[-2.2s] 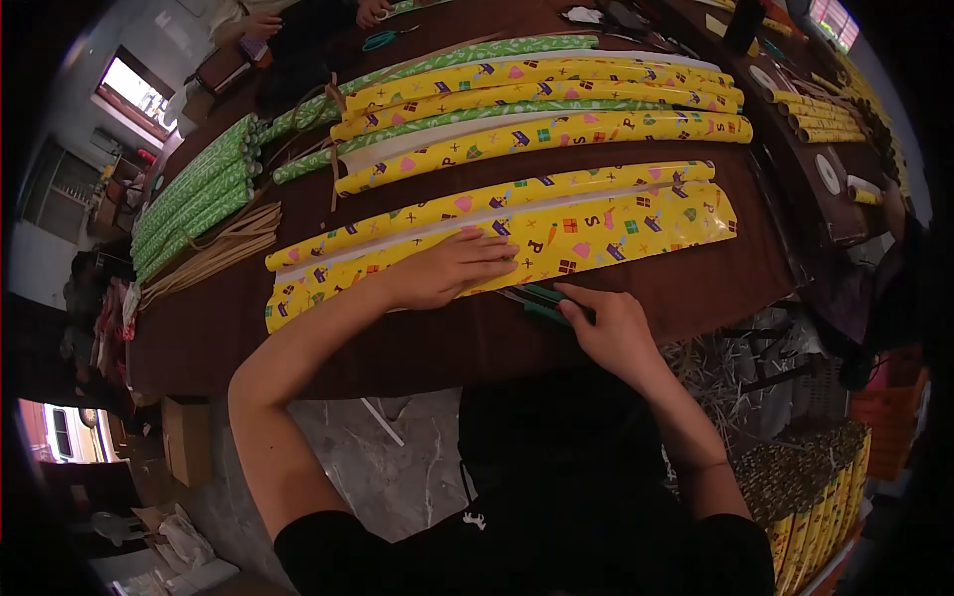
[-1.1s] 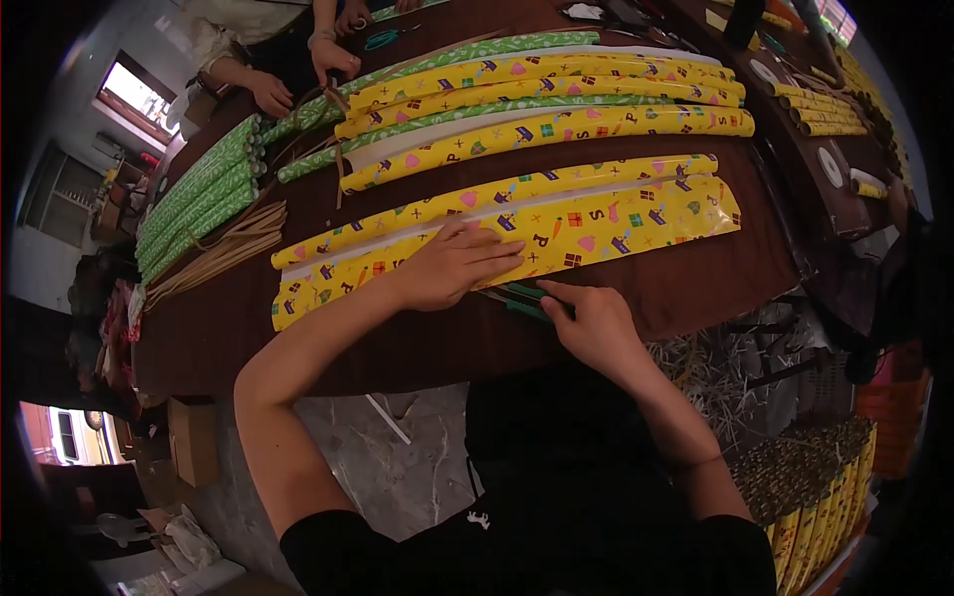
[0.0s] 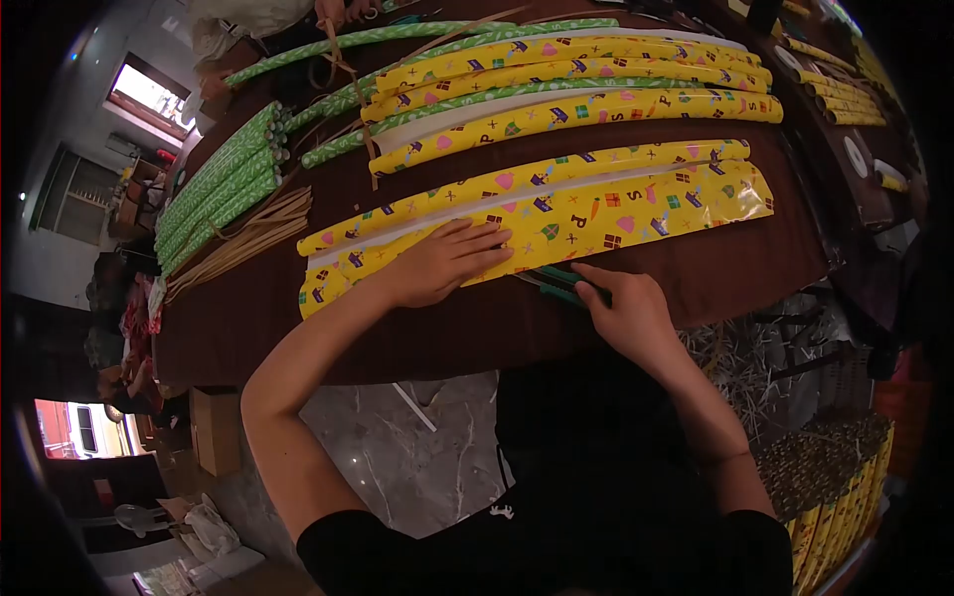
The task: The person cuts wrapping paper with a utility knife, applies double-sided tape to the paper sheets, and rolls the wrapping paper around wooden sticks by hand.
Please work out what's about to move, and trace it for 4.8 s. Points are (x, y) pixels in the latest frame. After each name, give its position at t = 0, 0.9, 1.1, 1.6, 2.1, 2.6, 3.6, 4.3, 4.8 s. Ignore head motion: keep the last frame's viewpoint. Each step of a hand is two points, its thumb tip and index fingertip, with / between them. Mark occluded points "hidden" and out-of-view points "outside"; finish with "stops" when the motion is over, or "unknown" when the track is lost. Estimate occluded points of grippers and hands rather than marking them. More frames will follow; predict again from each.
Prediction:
green utility knife: (562, 286) (522, 296) (509, 299) (481, 308) (467, 312) (447, 317) (654, 333) (664, 339) (660, 316)
partly rolled yellow wrapping paper sheet: (529, 200) (531, 200) (532, 199) (532, 200) (527, 204) (538, 200) (559, 192) (564, 189) (573, 186)
right hand: (581, 287)/(579, 271) (540, 299)/(540, 283) (527, 303)/(529, 285) (493, 316)/(501, 293) (481, 320)/(489, 301) (463, 327)/(469, 309) (671, 341)/(651, 316) (685, 348)/(670, 337) (686, 326)/(671, 315)

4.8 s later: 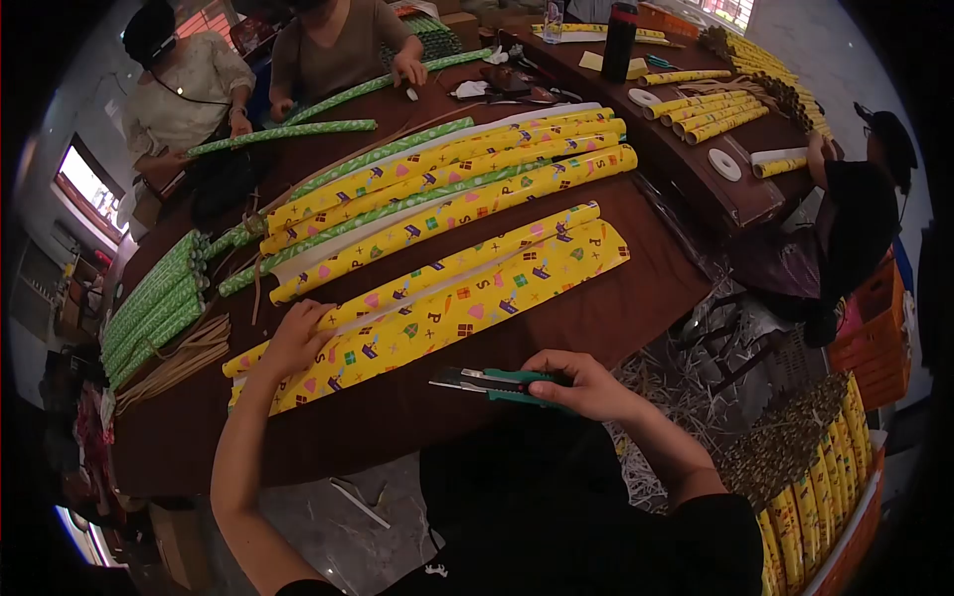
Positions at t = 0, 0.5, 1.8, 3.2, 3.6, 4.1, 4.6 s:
green utility knife: (507, 386) (515, 390) (448, 416) (428, 431) (421, 423) (399, 433) (394, 431)
partly rolled yellow wrapping paper sheet: (432, 289) (417, 299) (401, 337) (418, 334) stops
left hand: (334, 336)/(335, 307) (348, 331)/(350, 304) (331, 398)/(337, 377) (369, 402)/(362, 405) (370, 403)/(362, 406) (321, 418)/(329, 399) (328, 418)/(337, 396)
right hand: (531, 389)/(520, 382) (528, 393)/(520, 383) (464, 426)/(458, 415) (444, 446)/(438, 424) (432, 435)/(430, 416) (408, 445)/(407, 424) (402, 440)/(401, 417)

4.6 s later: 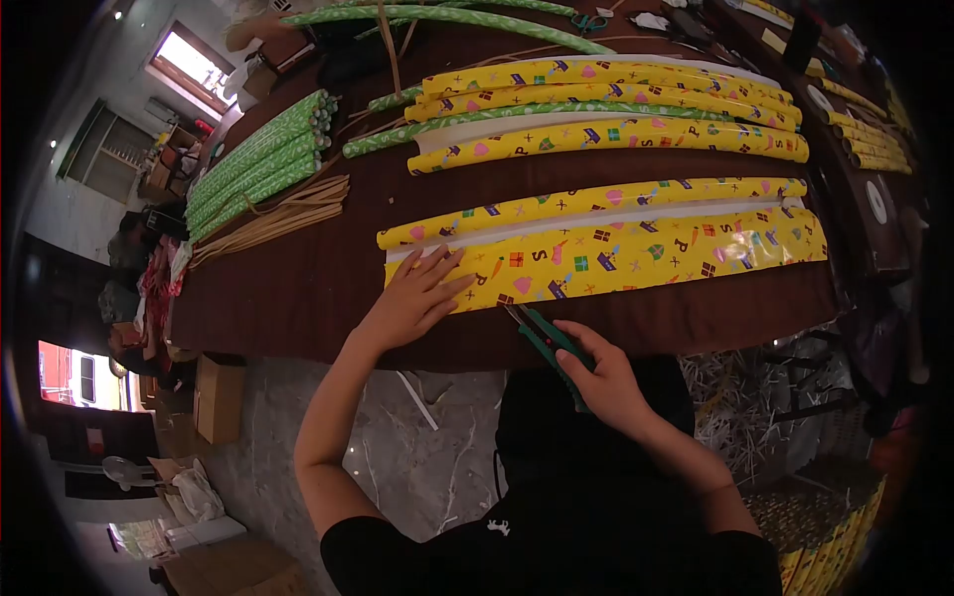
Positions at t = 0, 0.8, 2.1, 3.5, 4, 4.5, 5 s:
green utility knife: (547, 340) (546, 334) (529, 331) (513, 333) (515, 331) (512, 330) (506, 334)
left hand: (450, 302)/(471, 276) (474, 303)/(506, 289) (471, 301)/(503, 289) (458, 295)/(492, 280) (452, 299)/(486, 280) (450, 298)/(486, 294) (449, 295)/(485, 292)
right hand: (559, 355)/(558, 323) (561, 356)/(562, 319) (547, 354)/(542, 318) (532, 355)/(526, 319) (535, 351)/(529, 317) (530, 354)/(527, 319) (523, 357)/(519, 322)

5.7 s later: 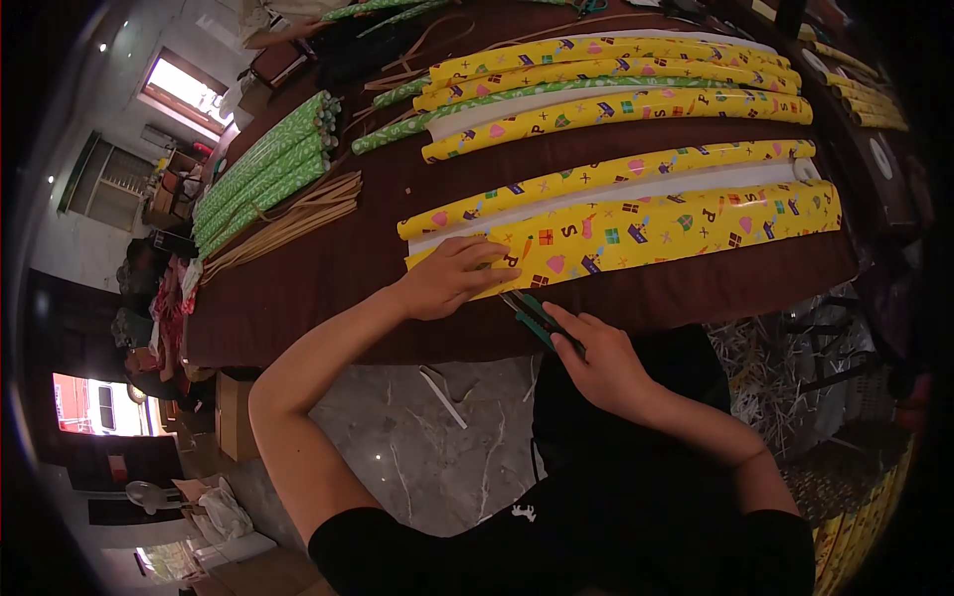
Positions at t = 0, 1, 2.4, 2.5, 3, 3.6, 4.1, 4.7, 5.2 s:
green utility knife: (538, 319) (516, 325) (516, 323) (516, 321) (513, 319) (491, 327) (468, 333) (461, 372) (711, 295)
yellow wrapping paper strip: hidden hidden hidden hidden hidden hidden hidden (613, 242) (655, 238)
left hand: (477, 285)/(515, 274) (478, 282)/(490, 272) (456, 283)/(492, 270) (459, 286)/(495, 271) (463, 286)/(496, 272) (465, 287)/(496, 273) (469, 287)/(497, 275) (467, 286)/(497, 274) (451, 297)/(479, 281)
right hand: (557, 342)/(550, 306) (539, 348)/(531, 314) (539, 342)/(531, 309) (539, 342)/(531, 309) (537, 338)/(526, 305) (514, 343)/(504, 313) (487, 350)/(479, 318) (479, 385)/(461, 354) (729, 295)/(693, 283)

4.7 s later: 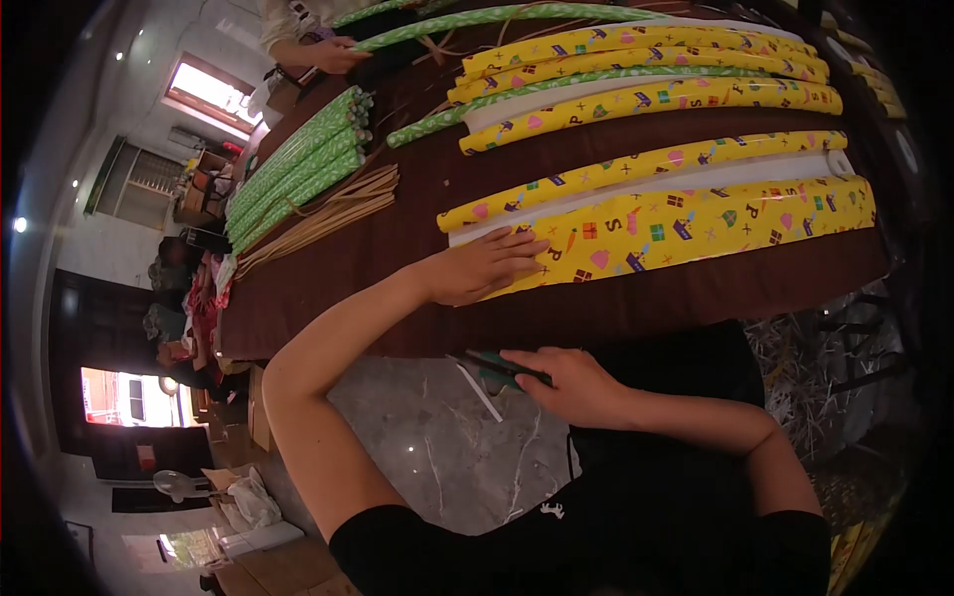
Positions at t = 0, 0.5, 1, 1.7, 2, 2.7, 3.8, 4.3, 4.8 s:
green utility knife: (504, 368) (752, 291) (832, 197) (852, 165) (853, 165) (854, 77) (839, 47) hidden hidden
yellow wrapping paper strip: (656, 235) (697, 231) (695, 226) (691, 219) (691, 220) (691, 222) (695, 226) (692, 228) (707, 284)
left hand: (509, 280)/(540, 268) (494, 291)/(522, 275) (492, 293)/(506, 284) (485, 289)/(496, 280) unknown
right hand: (523, 381)/(504, 350) (773, 290)/(738, 277) (848, 208)/(819, 207) (857, 196)/(841, 167) (857, 186)/(845, 159) (850, 84)/(841, 79) (836, 32)/(839, 36) (828, 30)/(832, 34) (810, 265)/(792, 161)

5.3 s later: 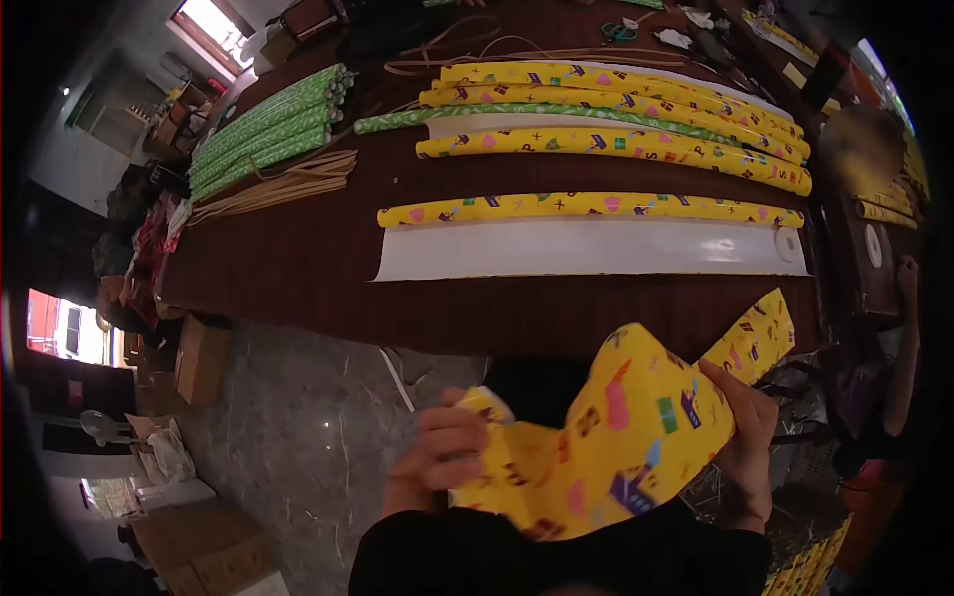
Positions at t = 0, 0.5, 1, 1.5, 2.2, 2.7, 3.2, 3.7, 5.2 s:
yellow wrapping paper strip: (626, 432) (718, 373) (693, 320) (769, 274) (692, 330) (692, 270) (695, 276) (665, 284) (646, 314)
left hand: (495, 444)/(469, 465) (670, 431)/(679, 421) (652, 424)/(628, 300) (659, 382)/(657, 373) (656, 335)/(669, 326) (669, 300)/(672, 283) (623, 259)/(674, 274) (666, 308)/(661, 262) (666, 320)/(663, 263)
right hand: (696, 417)/(706, 372) (637, 438)/(641, 393) (652, 383)/(657, 339) (780, 261)/(778, 233) (722, 328)/(706, 312) (762, 268)/(718, 240) (719, 290)/(715, 275) (694, 318)/(688, 294) (640, 363)/(642, 343)

